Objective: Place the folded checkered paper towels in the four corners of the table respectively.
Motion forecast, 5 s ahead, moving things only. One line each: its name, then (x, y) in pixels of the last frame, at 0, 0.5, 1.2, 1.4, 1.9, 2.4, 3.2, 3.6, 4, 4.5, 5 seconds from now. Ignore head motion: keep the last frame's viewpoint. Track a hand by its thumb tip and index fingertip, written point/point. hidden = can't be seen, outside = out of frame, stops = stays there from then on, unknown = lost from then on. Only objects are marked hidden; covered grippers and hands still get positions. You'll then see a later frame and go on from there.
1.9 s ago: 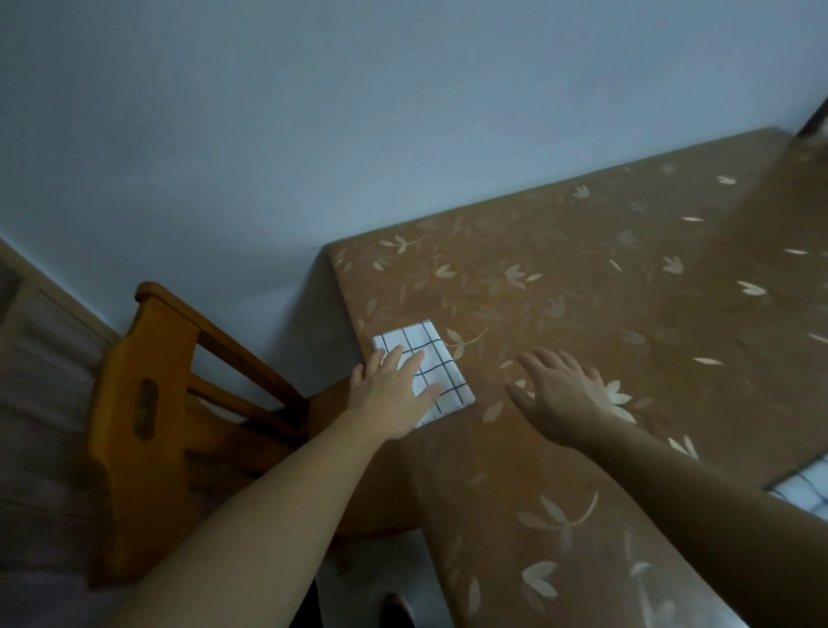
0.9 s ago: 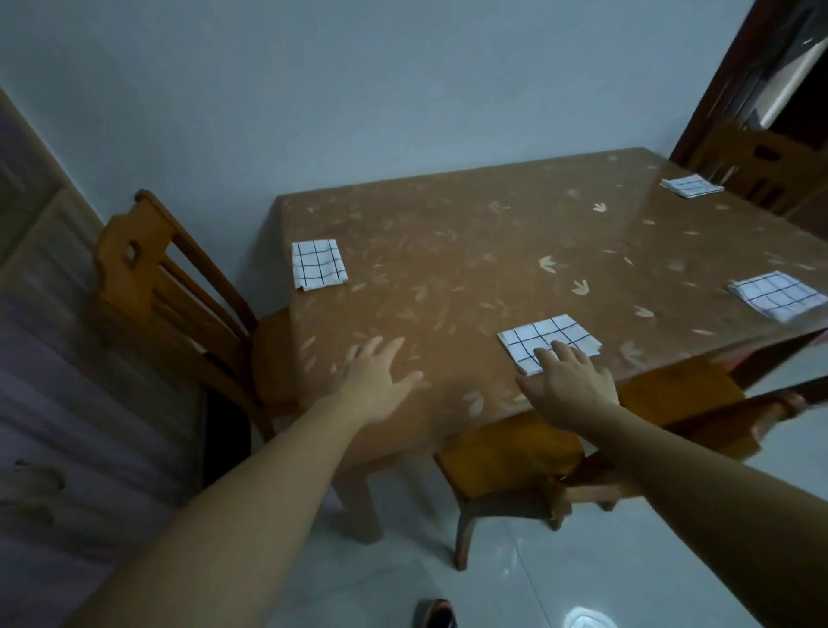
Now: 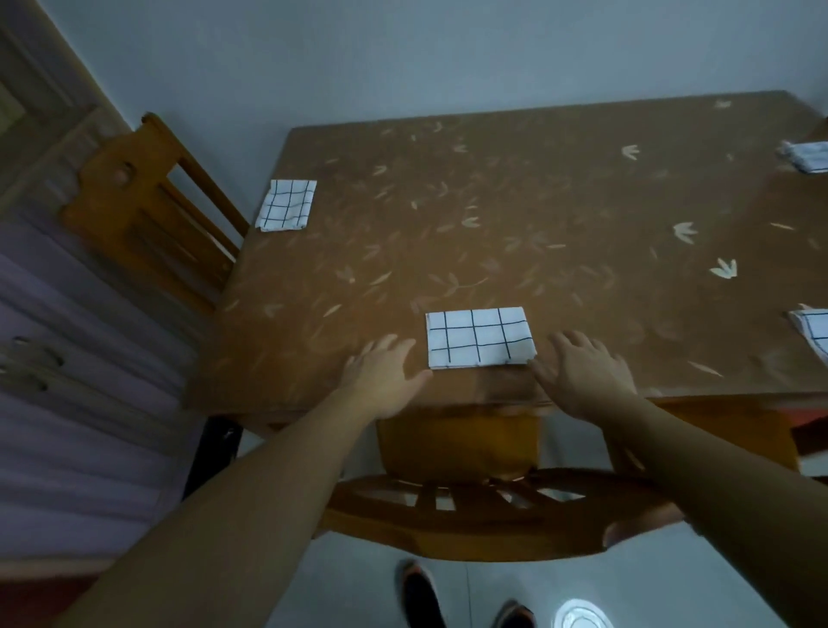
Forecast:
folded checkered paper towel: (480, 337) (479, 338) (454, 337) stops
folded checkered paper towel: (815, 330) (815, 330) (815, 330) (815, 330) (815, 330) (815, 330) (815, 330) (815, 330) outside outside (814, 342)
left hand: (431, 365)/(412, 332) (435, 356)/(410, 338) (406, 363)/(402, 342) (402, 362)/(401, 342) (462, 316)/(455, 297) (744, 305)/(699, 281) outside/(824, 281) outside outside outside/(805, 358) (804, 361)/(777, 352)
right hand: (530, 355)/(549, 336) (524, 343)/(529, 352) (505, 345)/(504, 347) (504, 348)/(503, 352) (561, 310)/(572, 297) outside outside outside outside outside outside

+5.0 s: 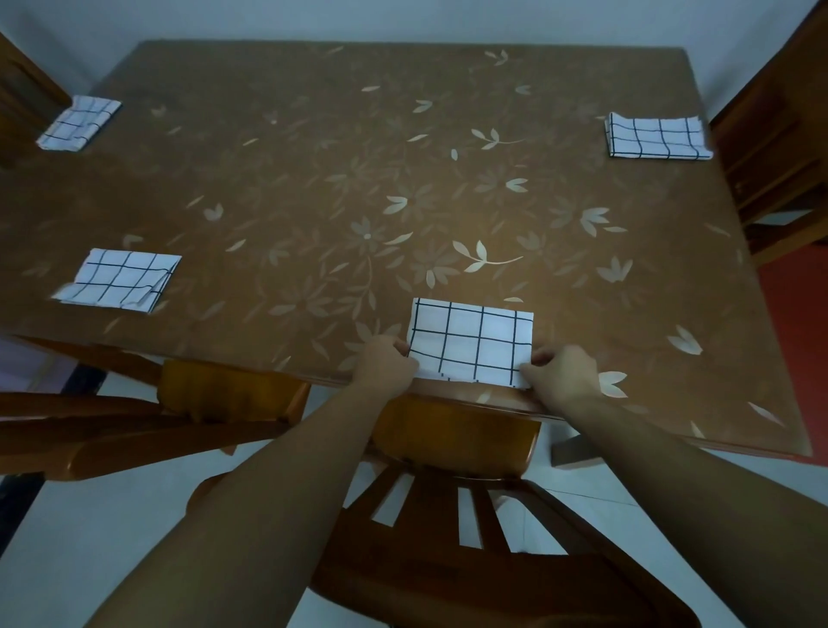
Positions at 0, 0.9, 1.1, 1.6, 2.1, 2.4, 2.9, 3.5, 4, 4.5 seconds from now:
left hand: (409, 358)/(406, 345) (490, 278)/(466, 253) (509, 284)/(487, 247) (731, 416)/(686, 335) outside outside outside outside (781, 48)/(732, 53) (733, 92)/(693, 115)
right hand: (524, 362)/(521, 365) (700, 276)/(708, 259) (785, 295)/(795, 270) outside outside outside outside outside outside (706, 48)/(669, 52)

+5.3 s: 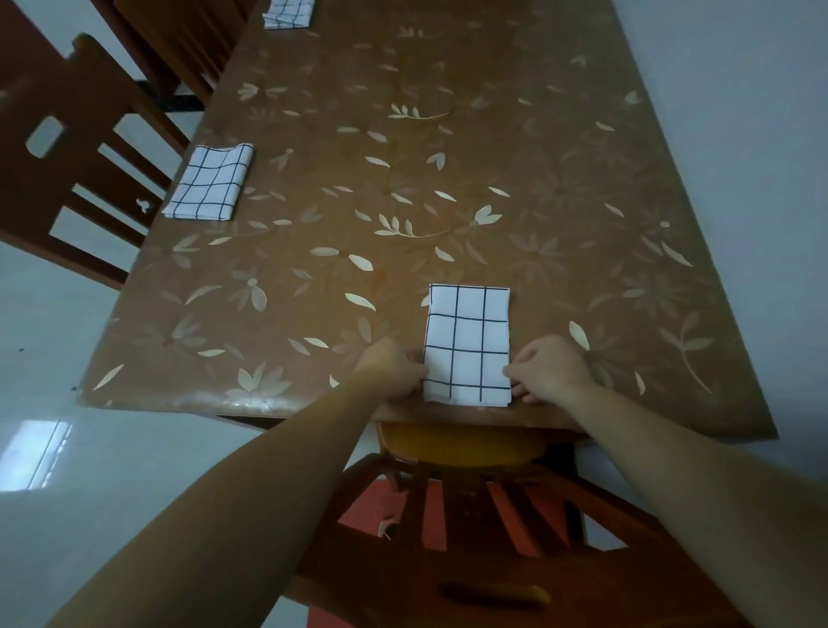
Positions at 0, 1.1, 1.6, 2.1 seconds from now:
left hand: (425, 367)/(413, 380) (436, 374)/(412, 377) (433, 395)/(411, 405) (439, 395)/(421, 411)
right hand: (507, 368)/(512, 376) (483, 323)/(494, 282) (507, 362)/(521, 362) (521, 395)/(522, 404)

